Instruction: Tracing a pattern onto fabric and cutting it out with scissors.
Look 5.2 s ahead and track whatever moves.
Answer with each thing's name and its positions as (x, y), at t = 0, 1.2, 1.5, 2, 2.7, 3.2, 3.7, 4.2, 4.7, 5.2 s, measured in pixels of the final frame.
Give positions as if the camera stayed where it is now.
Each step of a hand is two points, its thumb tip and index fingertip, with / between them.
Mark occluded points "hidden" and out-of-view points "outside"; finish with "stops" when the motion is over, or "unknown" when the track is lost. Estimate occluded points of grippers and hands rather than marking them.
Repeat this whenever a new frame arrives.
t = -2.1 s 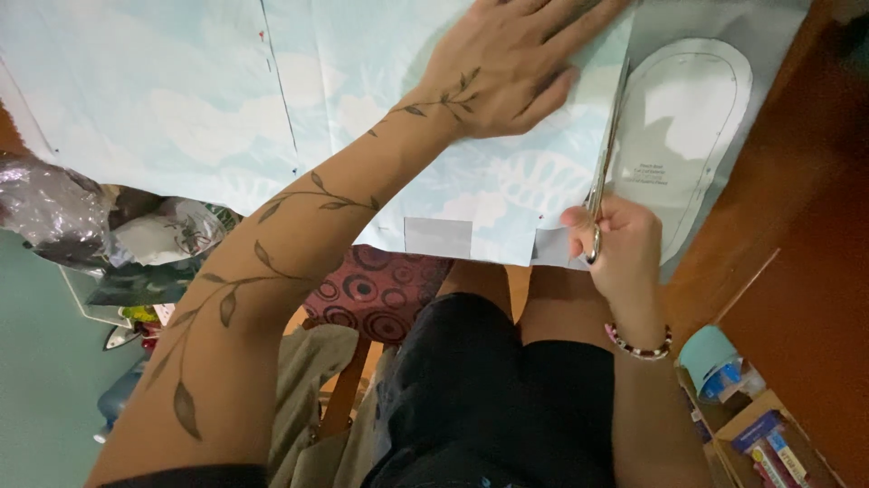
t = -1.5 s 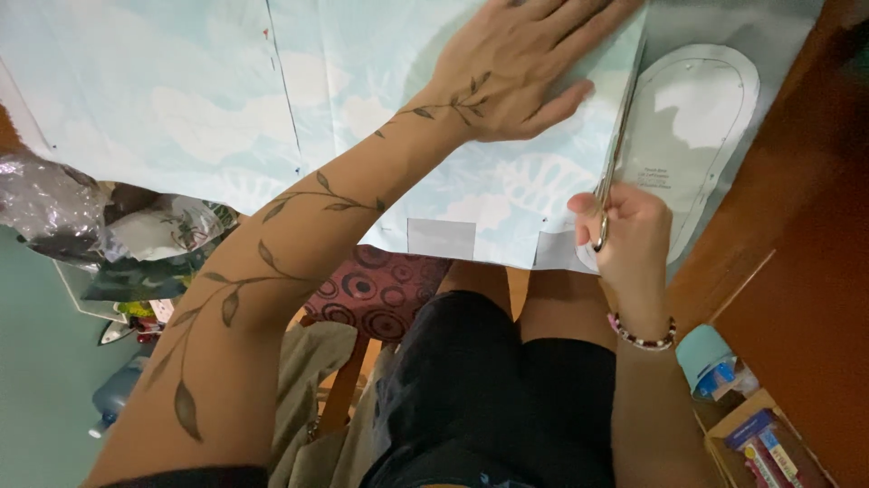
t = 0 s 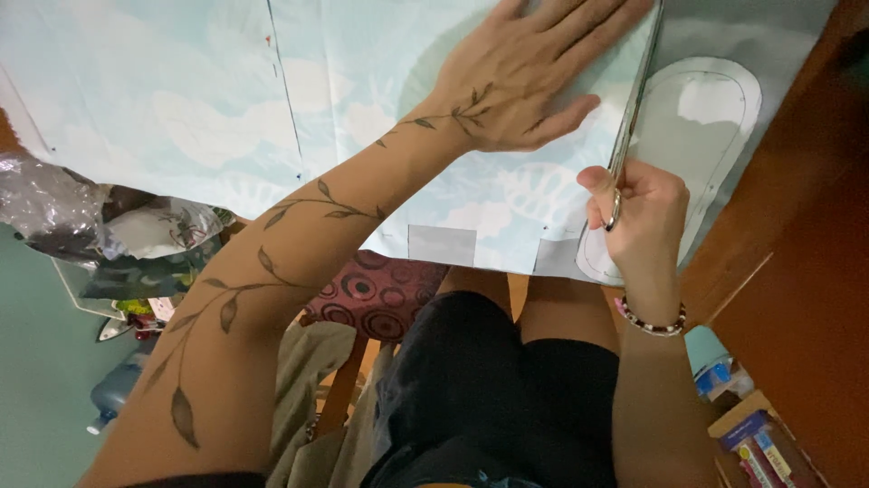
metal scissors: (626, 142) (724, 253) (728, 250) (703, 268) (690, 235) (670, 223) (662, 237) (650, 234) (638, 230) (620, 223)
left hand: (602, 98)/(642, 4) (488, 229)/(468, 188) (505, 293)/(486, 278) (532, 271)/(524, 259) (559, 261)/(548, 246) (550, 261)/(548, 248) (552, 257)/(551, 246) (552, 260)/(550, 248) (557, 254)/(555, 242) (559, 255)/(559, 242)
right hand: (590, 169)/(582, 196) (675, 314)/(741, 333) (717, 304)/(793, 308) (713, 317)/(761, 298) (718, 283)/(741, 267) (704, 284)/(734, 251) (684, 294)/(730, 270) (677, 292)/(723, 271) (659, 285)/(710, 271) (647, 276)/(701, 258)

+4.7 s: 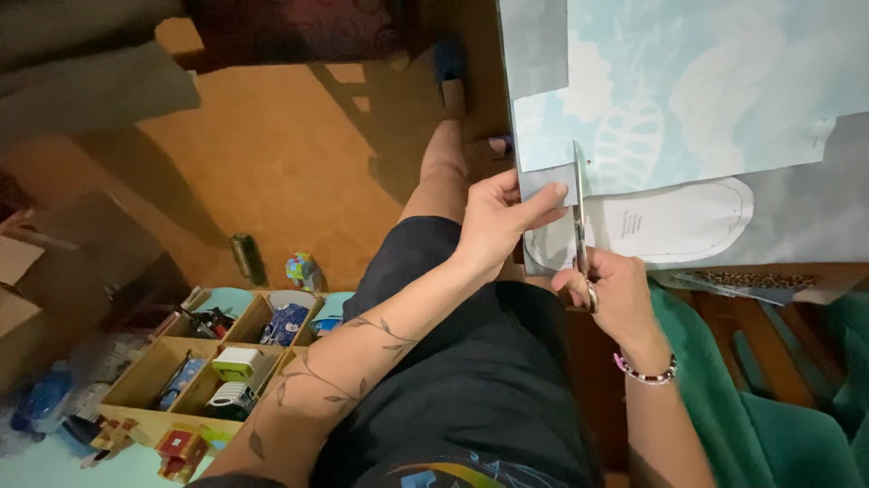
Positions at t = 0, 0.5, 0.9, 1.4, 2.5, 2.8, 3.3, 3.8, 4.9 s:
metal scissors: (582, 236) (581, 221) (580, 221) (566, 302) (458, 279) (449, 259) (550, 180) (401, 91) (459, 79)
left hand: (565, 187)/(556, 178) (568, 189)/(559, 181) (566, 191)/(558, 183) (518, 208)/(513, 199) (568, 90)/(542, 90) (505, 151)/(503, 136) (499, 70)/(652, 66) outside/(565, 13) outside/(549, 7)
right hand: (544, 273)/(571, 296) (548, 262)/(576, 286) (548, 260)/(573, 285) (545, 344)/(560, 347) (411, 281)/(413, 283) (400, 264)/(412, 264) (498, 220)/(471, 168) (338, 87)/(346, 82) (406, 66)/(409, 72)

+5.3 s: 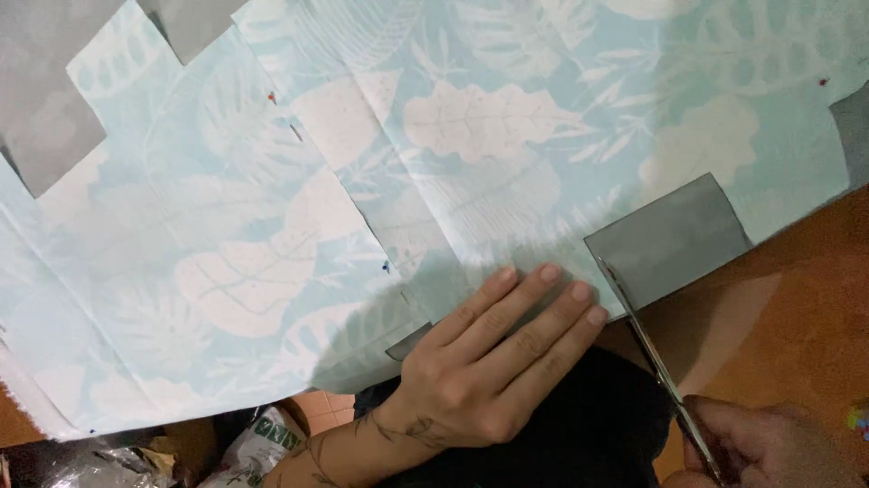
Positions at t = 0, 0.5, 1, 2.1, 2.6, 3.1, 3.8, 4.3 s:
metal scissors: (660, 373) (665, 384) (654, 352) (643, 348) (639, 345) (768, 408) (759, 342) (778, 345)
left hand: (573, 346)/(600, 310) (573, 342)/(597, 305) (573, 343)/(596, 309) (563, 354)/(592, 315) (574, 355)/(600, 316) (670, 281)/(701, 261) (750, 284)/(763, 251) (752, 267)/(760, 246)
right hand: (671, 469)/(697, 468) (673, 485)/(691, 469) (681, 445)/(682, 443) (639, 421)/(663, 428) (662, 421)/(662, 437) (763, 412)/(755, 436) (781, 444)/(794, 425) (780, 443)/(795, 426)

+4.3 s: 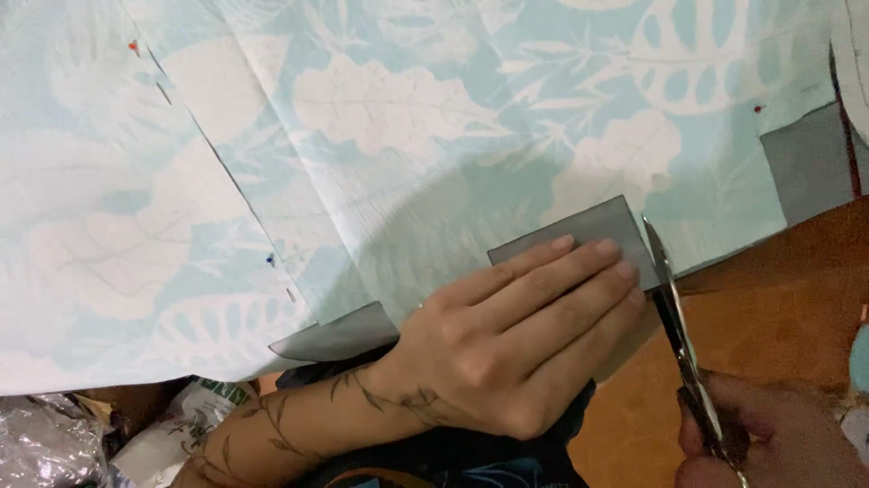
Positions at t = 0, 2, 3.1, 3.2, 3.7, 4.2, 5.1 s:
metal scissors: (690, 369) (686, 334) (659, 367) (668, 395) (835, 448) outside outside
left hand: (630, 320)/(644, 296) (609, 323)/(631, 301) (638, 453)/(645, 394) (628, 470)/(632, 419) outside (638, 238)/(742, 121) unknown
right hand: (672, 464)/(688, 450) (679, 401)/(686, 412) (680, 411)/(667, 442) (689, 426)/(673, 459) (778, 462)/(722, 476) outside/(774, 480) outside

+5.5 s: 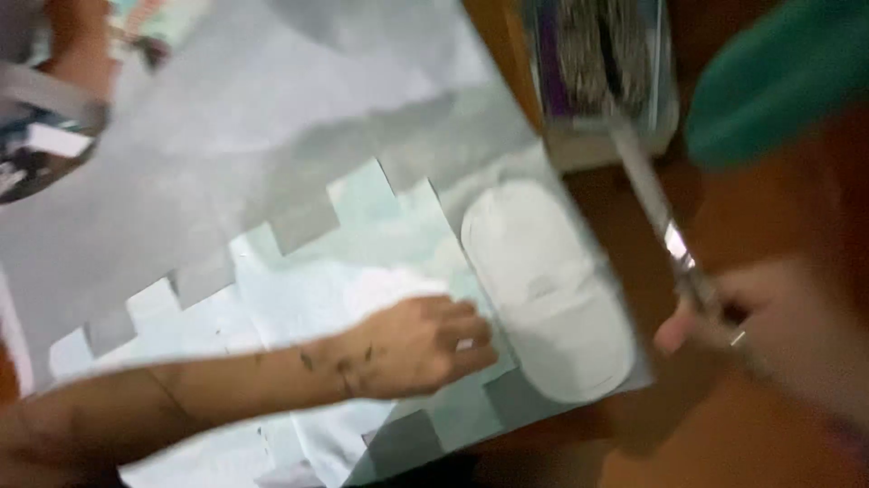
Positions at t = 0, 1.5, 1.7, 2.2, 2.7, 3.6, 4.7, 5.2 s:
metal scissors: (679, 258) (617, 359) (599, 340) (585, 317) (639, 437) outside (537, 474) (535, 447)
left hand: (485, 353)/(489, 352) (416, 448)/(424, 450) (413, 460)/(418, 452) (434, 460)/(426, 447) (439, 460)/(428, 463) (430, 427)/(439, 433) (456, 392)/(469, 416) (457, 388)/(472, 403)
right hand: (676, 334)/(671, 342) (693, 375)/(698, 394) (669, 360)/(663, 370) (662, 361)/(656, 339) outside outside outside outside

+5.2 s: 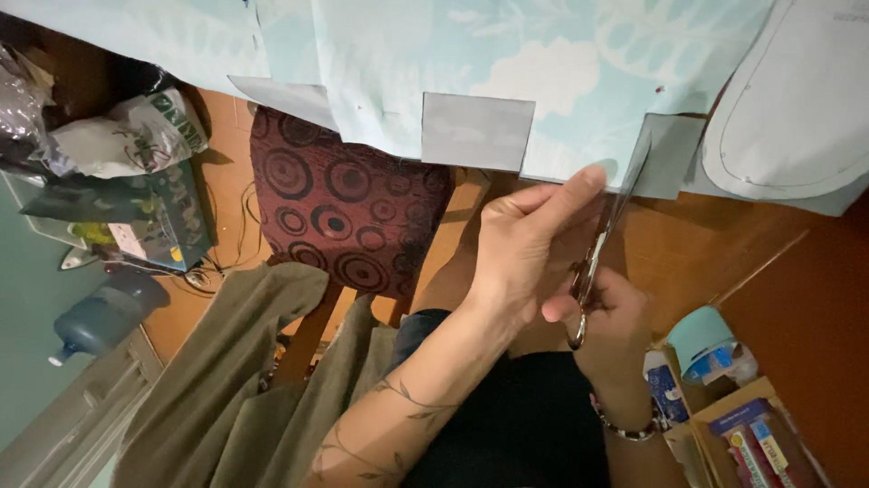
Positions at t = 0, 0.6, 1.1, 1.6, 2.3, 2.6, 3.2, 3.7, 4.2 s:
metal scissors: (597, 251) (602, 249) (601, 248) (613, 229) (615, 230) (627, 218) (640, 224) (775, 233) (781, 212)
left hand: (610, 171)/(601, 194) (606, 178)/(596, 199) (604, 175)/(596, 195) (601, 181)/(594, 199) (607, 174)/(600, 196) (608, 178)/(601, 200) (589, 181)/(587, 201) (583, 208)/(589, 206) (602, 212)/(608, 215)
right hand: (534, 294)/(562, 301) (537, 289)/(566, 311) (543, 287)/(558, 315) (549, 271)/(573, 288) (557, 278)/(579, 297) (569, 271)/(588, 282) (606, 288)/(614, 310) (819, 323)/(865, 298) (837, 297)/(863, 265)

